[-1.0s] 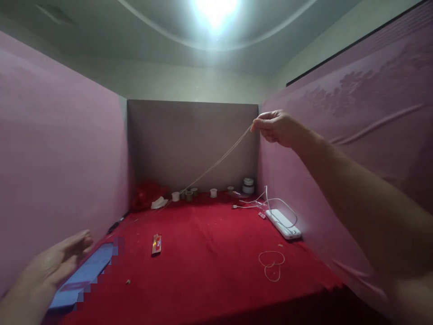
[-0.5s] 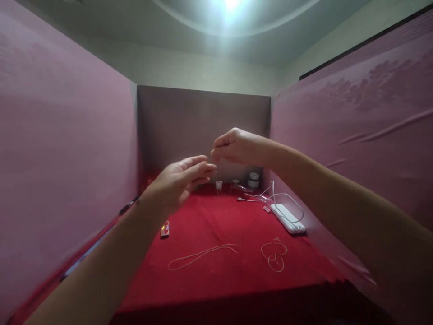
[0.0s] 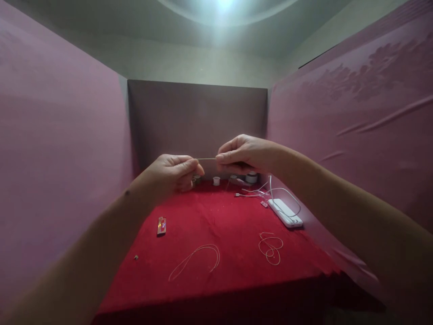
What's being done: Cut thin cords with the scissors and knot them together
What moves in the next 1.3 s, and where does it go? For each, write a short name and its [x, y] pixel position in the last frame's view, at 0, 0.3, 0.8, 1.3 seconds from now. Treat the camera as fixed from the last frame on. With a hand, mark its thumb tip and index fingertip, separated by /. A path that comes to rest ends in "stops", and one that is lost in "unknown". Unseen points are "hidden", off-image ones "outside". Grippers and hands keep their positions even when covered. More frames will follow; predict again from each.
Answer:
thin tan cords: [207, 159] [210, 151] [208, 146] [218, 138]
left hand: [201, 163]/[202, 176] [189, 166]/[192, 176] [185, 168]/[190, 177] [222, 180]/[233, 166]
right hand: [216, 159]/[221, 168] [233, 141]/[235, 149] [238, 123]/[237, 133] [202, 80]/[203, 98]

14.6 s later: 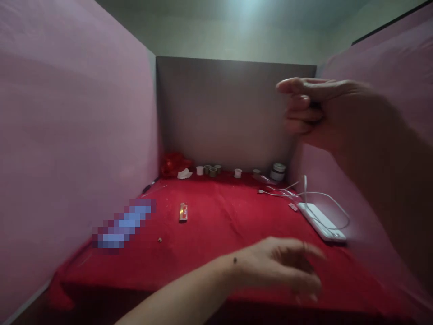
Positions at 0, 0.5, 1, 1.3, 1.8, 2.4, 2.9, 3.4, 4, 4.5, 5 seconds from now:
thin tan cords: [298, 181] [260, 159] [234, 204] [225, 201] [225, 204] [227, 206] [219, 204] [221, 201] [223, 203] [220, 199] [223, 202]
left hand: [315, 283]/[319, 248] [203, 170]/[203, 173] unknown

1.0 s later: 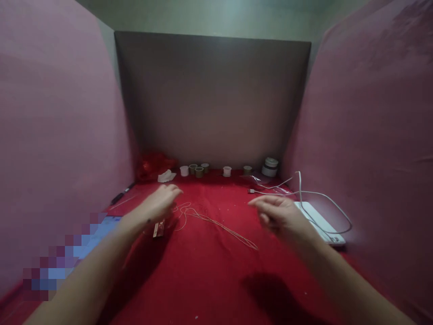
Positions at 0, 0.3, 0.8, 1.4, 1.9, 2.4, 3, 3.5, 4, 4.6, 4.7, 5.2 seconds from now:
thin tan cords: [213, 221] [205, 215] [207, 216] [209, 218] [200, 216] [201, 213] [204, 214] [201, 210] [204, 214] stops
right hand: [257, 202]/[252, 204] [227, 232]/[225, 237] [225, 249]/[223, 256] [225, 253]/[223, 260] [224, 247]/[222, 256] [226, 246]/[225, 239] [232, 247]/[224, 236] [233, 252]/[221, 230] [236, 243]/[223, 231] [231, 247]/[226, 240] [230, 247]/[227, 241] [231, 244]/[232, 241]

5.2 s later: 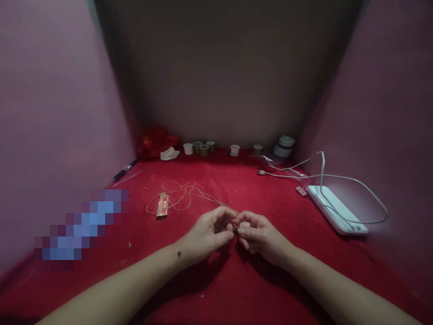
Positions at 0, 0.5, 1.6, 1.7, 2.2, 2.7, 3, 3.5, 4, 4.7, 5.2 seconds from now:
thin tan cords: [204, 196] [205, 195] [202, 199] [202, 199] [202, 200] [202, 200] [203, 200] [202, 202] [203, 202] [209, 207] [240, 232]
left hand: [235, 234]/[237, 223] [236, 233]/[235, 227] [233, 234]/[233, 235] [234, 235]/[233, 235] [227, 218]/[225, 229] [229, 223]/[229, 233] [230, 226]/[232, 233] [229, 229]/[233, 233] [229, 231]/[233, 234] [241, 250]/[244, 207] [242, 254]/[251, 245]
right hand: [238, 229]/[238, 225] [237, 231]/[233, 219] [233, 232]/[238, 240] [233, 232]/[237, 240] [232, 234]/[237, 241] [232, 234]/[236, 240] [232, 234]/[237, 241] [234, 234]/[238, 241] [232, 235]/[236, 242] [251, 226]/[250, 227] unknown

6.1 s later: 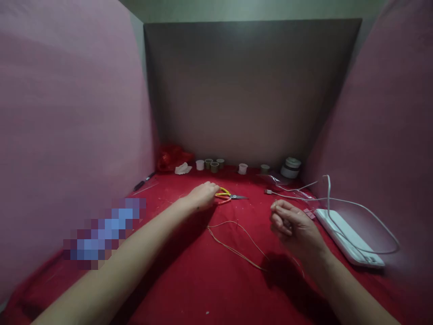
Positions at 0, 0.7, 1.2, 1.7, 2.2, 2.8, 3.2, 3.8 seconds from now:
thin tan cords: [240, 253] [254, 238] [236, 223] [234, 222] [233, 221] [231, 221] [224, 223] [279, 260]
red and yellow handled scissors: [227, 196] [226, 223] [242, 249] [246, 250] [248, 249] [248, 246] [237, 236] [229, 213]
left hand: [219, 197]/[220, 194] [224, 250]/[230, 245] [221, 289]/[247, 288] [226, 288]/[252, 288] [231, 288]/[256, 286] [244, 278]/[261, 280] [242, 253]/[240, 267] [246, 234]/[242, 222]
right hand: [277, 209]/[275, 209] [273, 213]/[272, 217] [271, 217]/[270, 223] [266, 219]/[263, 224] [265, 220]/[262, 225] [260, 222]/[260, 229] [260, 224]/[262, 230] [300, 195]/[301, 198]

